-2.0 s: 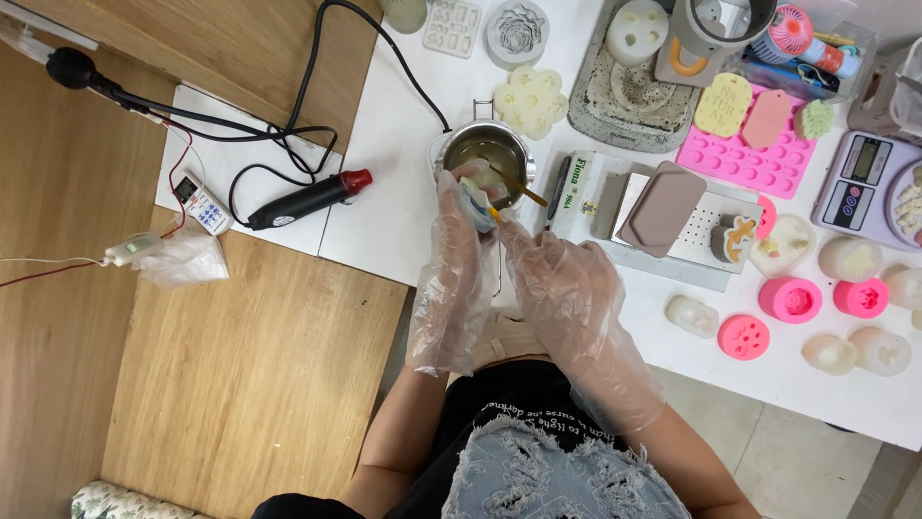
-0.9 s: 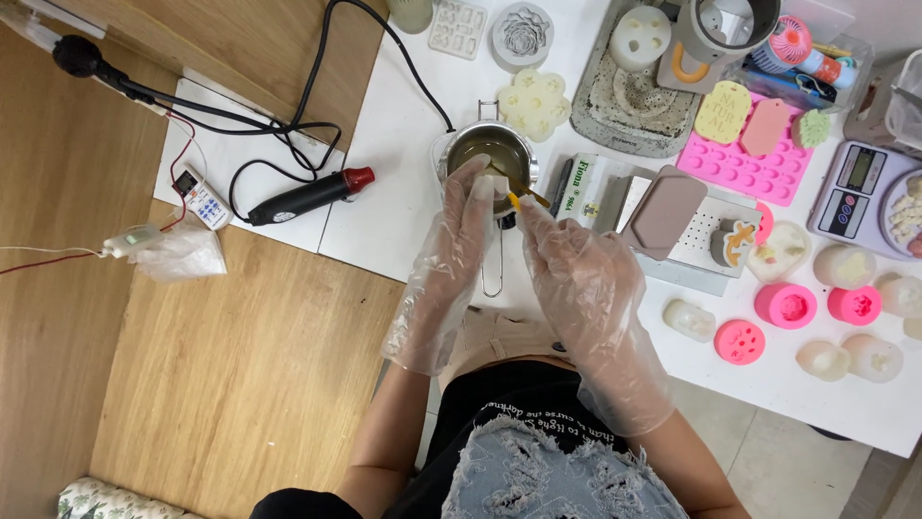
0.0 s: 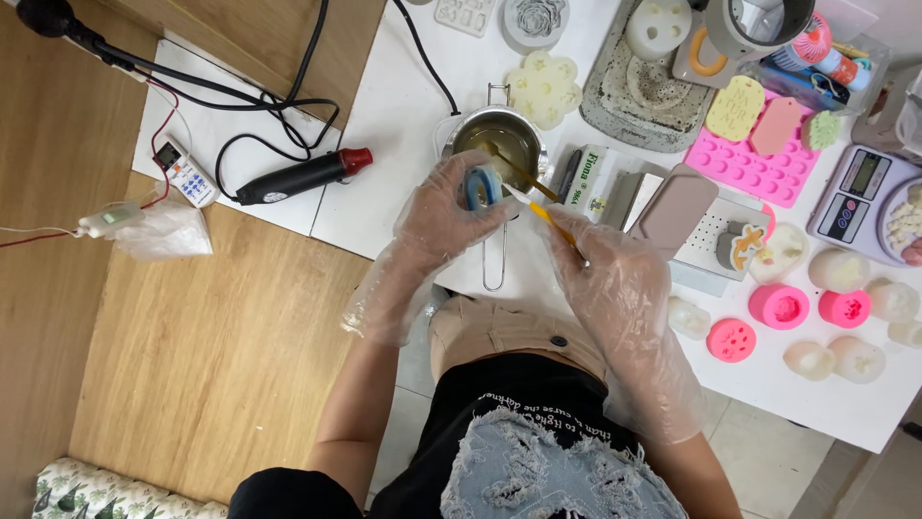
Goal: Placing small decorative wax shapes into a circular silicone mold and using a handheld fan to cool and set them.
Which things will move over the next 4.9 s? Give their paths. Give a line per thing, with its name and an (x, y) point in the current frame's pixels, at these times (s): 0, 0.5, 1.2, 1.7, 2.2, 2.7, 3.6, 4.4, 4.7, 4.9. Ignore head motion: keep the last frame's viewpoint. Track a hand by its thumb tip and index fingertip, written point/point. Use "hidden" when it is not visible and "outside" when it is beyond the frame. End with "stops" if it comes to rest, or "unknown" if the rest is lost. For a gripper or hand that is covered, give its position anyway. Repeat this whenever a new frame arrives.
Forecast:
yellow-handled craft knife tool: (545, 215) (547, 207) (546, 207) (538, 208) (536, 207) (535, 206) (538, 200) (537, 199) (544, 193) (566, 194)
left hand: (509, 208)/(485, 159) (512, 203)/(483, 145) (514, 198)/(480, 145) (510, 199)/(480, 143) (508, 198)/(480, 146) (514, 201)/(479, 148) (521, 201)/(480, 154) (518, 198)/(479, 151) (521, 191)/(489, 151) (446, 149)/(480, 147)
right hand: (548, 231)/(553, 211) (549, 219)/(555, 202) (549, 216)/(557, 202) (540, 218)/(552, 208) (535, 216)/(550, 208) (533, 215)/(547, 207) (540, 211)/(550, 200) (539, 211)/(550, 202) (543, 202)/(555, 196) (563, 207)/(572, 193)

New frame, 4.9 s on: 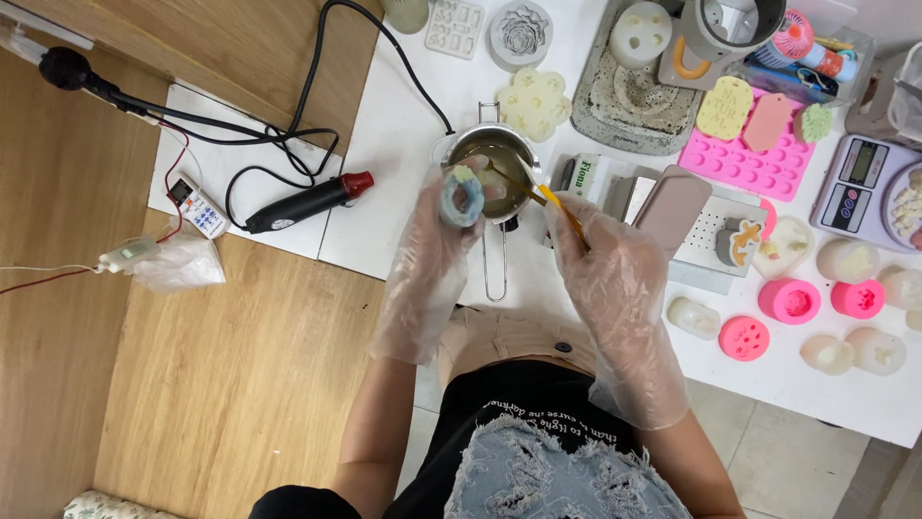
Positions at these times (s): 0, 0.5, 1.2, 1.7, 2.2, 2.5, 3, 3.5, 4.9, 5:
yellow-handled craft knife tool: (555, 200) (505, 213) (516, 207) (513, 204) (514, 202) (509, 208) stops
left hand: (436, 168)/(470, 163) (427, 172)/(477, 169) (439, 167)/(489, 170) (445, 167)/(485, 169) (433, 160)/(485, 174) (432, 159)/(488, 172) (432, 163)/(483, 169) (438, 161)/(489, 172) (449, 172)/(480, 162) (452, 170)/(480, 161)
right hand: (553, 213)/(561, 199) (510, 227)/(513, 205) (520, 218)/(527, 201) (522, 219)/(526, 204) (524, 219)/(527, 198) (519, 225)/(522, 200) (508, 233)/(513, 213) (505, 232)/(515, 216) (510, 224)/(520, 214) (509, 223)/(519, 213)

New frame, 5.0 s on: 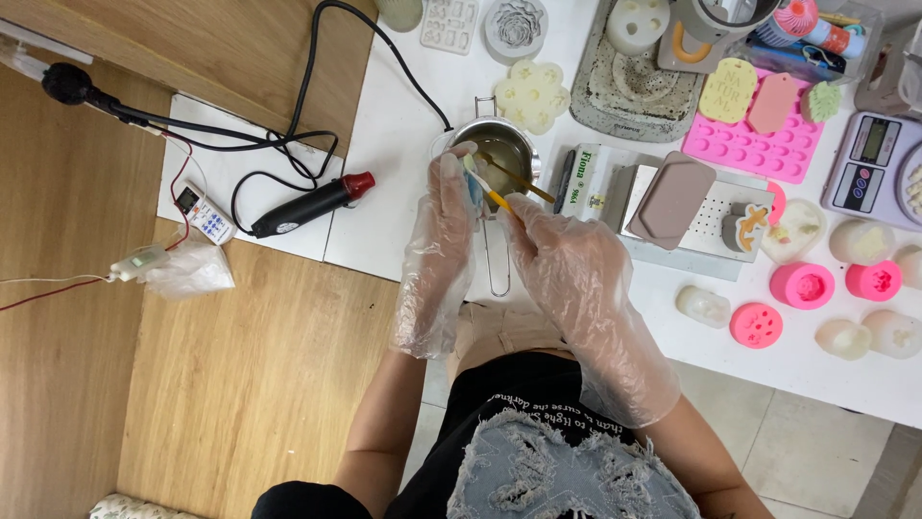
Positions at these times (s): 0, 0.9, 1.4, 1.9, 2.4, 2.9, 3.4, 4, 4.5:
light blue wax ring with green decoration: (473, 182) (471, 178) (469, 177) (465, 180) (456, 182) (447, 188) (459, 185) (503, 185) (535, 174)
yellow-handled craft knife tool: (501, 202) (504, 205) (507, 207) (497, 217) (499, 203) (497, 217) (531, 186) (543, 167) (569, 146)
left hand: (447, 160)/(476, 151) (457, 163)/(476, 150) (457, 167)/(463, 150) (449, 159)/(474, 163) (431, 150)/(470, 162) (414, 150)/(463, 164) (419, 153)/(467, 161) (465, 157)/(508, 169) (490, 146)/(526, 167)
right hand: (507, 212)/(517, 202) (510, 218)/(516, 205) (514, 223)/(522, 208) (504, 231)/(511, 211) (504, 216)/(511, 201) (511, 225)/(514, 210) (540, 205)/(554, 218) (520, 185)/(524, 177) (552, 172)/(550, 180)

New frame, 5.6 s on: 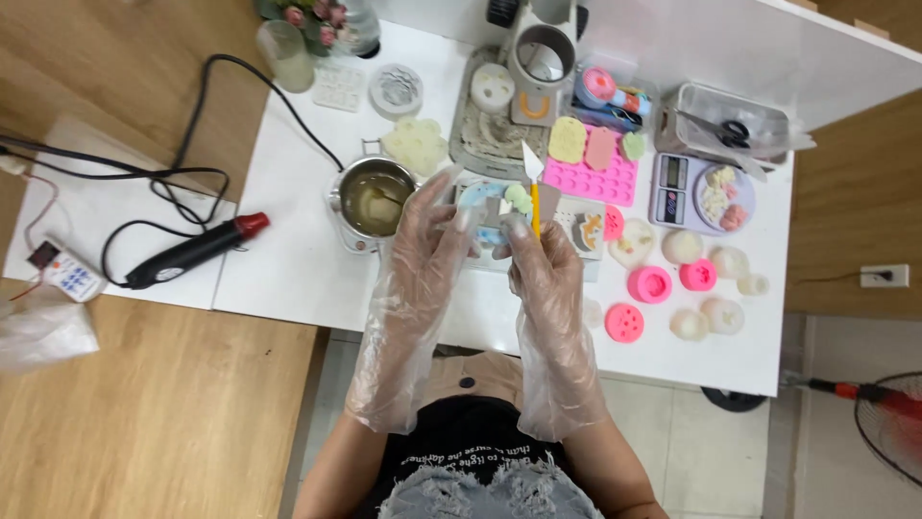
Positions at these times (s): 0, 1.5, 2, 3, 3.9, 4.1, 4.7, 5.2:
yellow-handled craft knife tool: (534, 202) (553, 249) (537, 228) (536, 218) (531, 213) stops
left hand: (467, 217)/(453, 173) (516, 234)/(488, 173) (515, 231)/(499, 171) stops
right hand: (518, 227)/(509, 234) (545, 238)/(547, 246) (535, 227)/(542, 240) (542, 223)/(549, 231) (535, 217)/(545, 226) (530, 212)/(541, 221) (535, 216)/(546, 224) (538, 215)/(549, 223)

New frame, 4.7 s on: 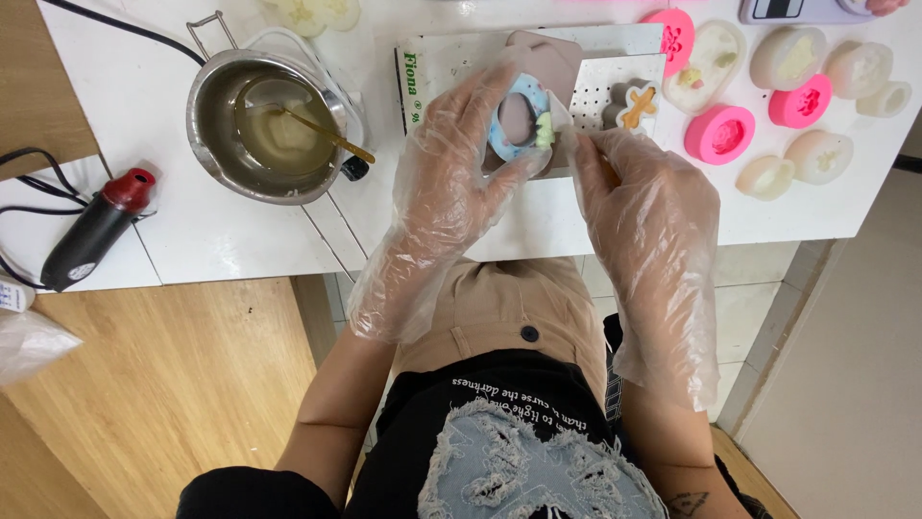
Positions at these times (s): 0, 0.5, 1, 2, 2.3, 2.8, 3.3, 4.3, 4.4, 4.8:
light blue wax ring with green decoration: (519, 118) (522, 120) (522, 118) (528, 118) (528, 117) (529, 119) (525, 115) (526, 105) (523, 102) (508, 91)
yellow-handled craft knife tool: (568, 124) (572, 120) (569, 119) (576, 133) (575, 134) (578, 131) (572, 138) (624, 176) (624, 178) (575, 174)
left hand: (536, 160)/(505, 63) (535, 163)/(507, 65) (538, 163)/(507, 65) (537, 166)/(514, 67) (539, 165)/(513, 67) (542, 165)/(511, 68) (538, 166)/(510, 68) (555, 165)/(488, 86) (548, 167)/(493, 91) (535, 183)/(465, 90)
right hand: (575, 143)/(593, 149) (581, 140)/(597, 147) (579, 141)/(593, 145) (592, 151)/(620, 161) (592, 150)/(616, 157) (594, 149)/(618, 160) (585, 150)/(617, 167) (606, 182)/(624, 149) (605, 185)/(619, 151) (593, 190)/(584, 165)

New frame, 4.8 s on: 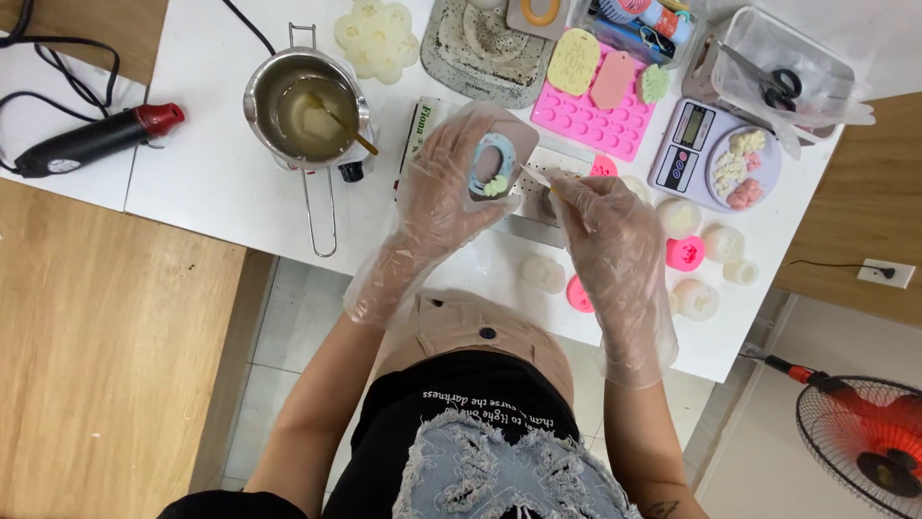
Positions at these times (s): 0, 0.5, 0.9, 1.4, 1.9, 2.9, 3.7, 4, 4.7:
yellow-handled craft knife tool: (547, 183) (433, 196) (346, 182) (348, 173) (330, 152) (600, 226) (622, 242) (615, 226) (573, 209)
left hand: (511, 202)/(486, 111) (303, 203)/(219, 176) (301, 216)/(339, 209) (332, 193)/(354, 213) (332, 189)/(359, 211) (324, 215)/(313, 215) (510, 211)/(457, 132) (506, 200)/(460, 132) (505, 201)/(460, 139)
right hand: (557, 199)/(555, 176) (442, 220)/(444, 198) (349, 191)/(358, 188) (357, 181)/(365, 175) (338, 163)/(358, 177) (591, 222)/(597, 175) (600, 219)/(594, 205) (580, 204)/(556, 201) (533, 181)/(540, 197)

